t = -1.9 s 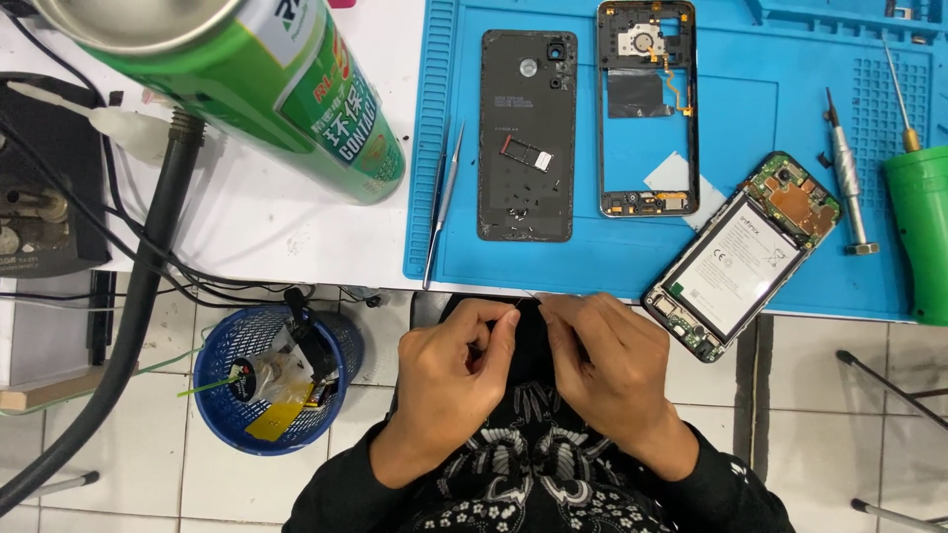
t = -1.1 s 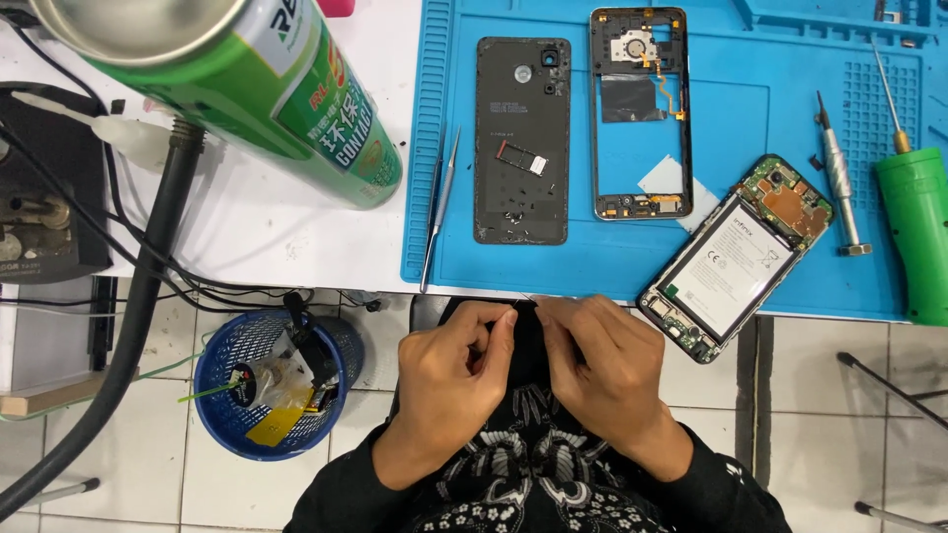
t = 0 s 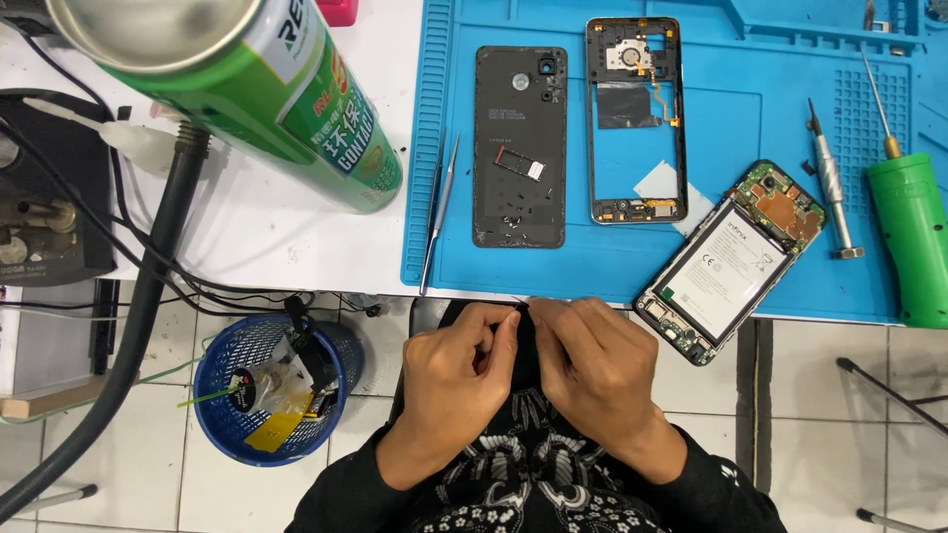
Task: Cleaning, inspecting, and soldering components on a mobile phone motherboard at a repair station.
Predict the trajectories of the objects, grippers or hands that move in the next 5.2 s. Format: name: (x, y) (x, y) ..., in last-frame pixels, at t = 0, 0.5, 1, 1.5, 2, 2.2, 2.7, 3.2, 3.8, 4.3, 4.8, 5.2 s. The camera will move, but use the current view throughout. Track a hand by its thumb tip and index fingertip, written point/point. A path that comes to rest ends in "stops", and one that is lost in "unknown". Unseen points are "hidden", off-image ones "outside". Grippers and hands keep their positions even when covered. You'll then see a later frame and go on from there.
small copper wire spool: hidden hidden hidden hidden hidden hidden hidden hidden hidden hidden (477, 367) (498, 377)
small metal scalpel blade: (523, 302) (522, 302) (526, 302) (526, 300) (524, 301) (526, 301) (526, 301) (525, 301) (525, 301) (524, 302) (773, 322) (810, 270)
left hand: (512, 318)/(511, 328) (515, 318)/(513, 326) (511, 319)/(510, 326) (512, 324)/(511, 329) (516, 320)/(513, 334) (508, 325)/(509, 330) (511, 323)/(512, 334) (513, 323)/(511, 336) (511, 322)/(509, 334) (510, 320)/(507, 338) (520, 332)/(518, 328) (549, 340)/(542, 329)
right hand: (539, 308)/(532, 309) (538, 309)/(534, 311) (545, 307)/(538, 311) (542, 307)/(538, 309) (542, 308)/(537, 313) (543, 310)/(540, 315) (542, 310)/(540, 314) (543, 311)/(536, 315) (544, 309)/(538, 315) (541, 312)/(536, 316) (844, 331)/(853, 336) (846, 277)/(859, 287)

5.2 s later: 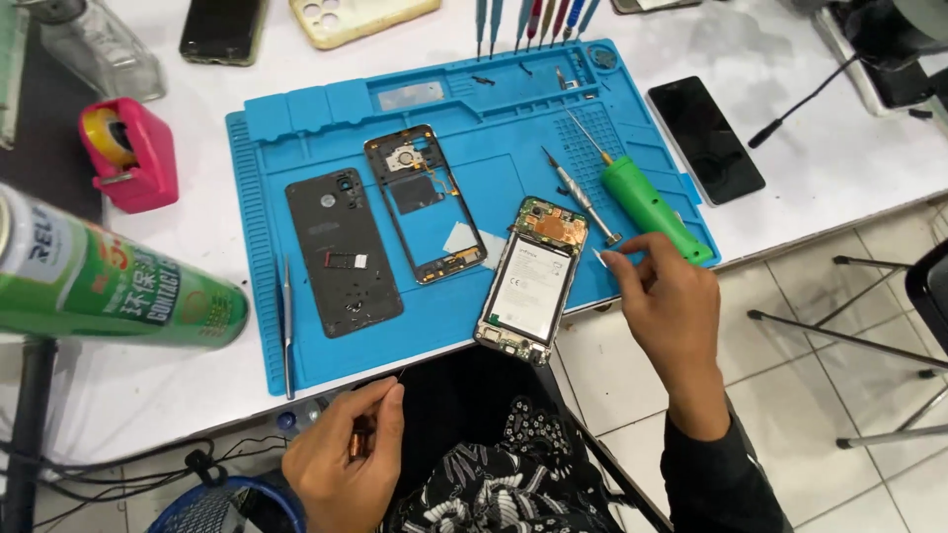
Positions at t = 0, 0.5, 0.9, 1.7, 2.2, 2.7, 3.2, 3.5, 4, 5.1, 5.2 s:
green-handled soldering iron: hidden outside outside (393, 158) (728, 257) (675, 257) (654, 271) (654, 268) (650, 262) (641, 242) (640, 242)
small copper wire spool: (360, 440) outside outside hidden hidden hidden hidden hidden hidden hidden hidden
left hand: (395, 391)/(389, 384) (155, 520)/(169, 505) outside outside (508, 313)/(508, 308) (547, 227)/(552, 238) (532, 217)/(546, 229) (535, 222)/(536, 240) (528, 219)/(530, 249) (534, 226)/(538, 262) (535, 228)/(538, 263)
right hand: (609, 257)/(622, 261) (269, 182)/(232, 141) outside outside (752, 276)/(745, 246) (680, 279)/(663, 262) (645, 287)/(649, 273) (643, 280)/(651, 264) (642, 270)/(649, 260) (628, 248)/(634, 249) (627, 247)/(633, 248)

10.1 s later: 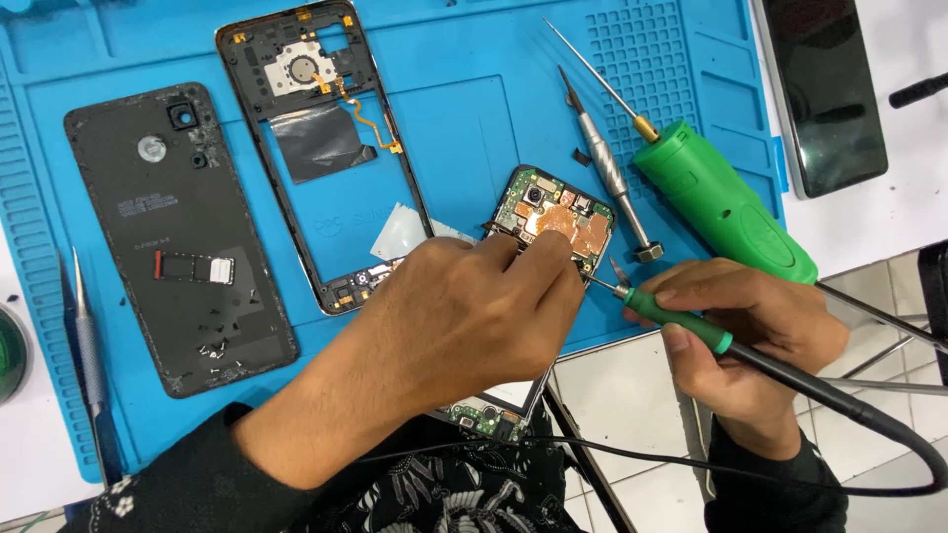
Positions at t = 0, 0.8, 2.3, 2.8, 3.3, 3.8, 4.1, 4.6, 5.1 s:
left hand: (520, 253)/(519, 311) (525, 253)/(520, 309) (521, 253)/(516, 290) (519, 253)/(508, 285) stops

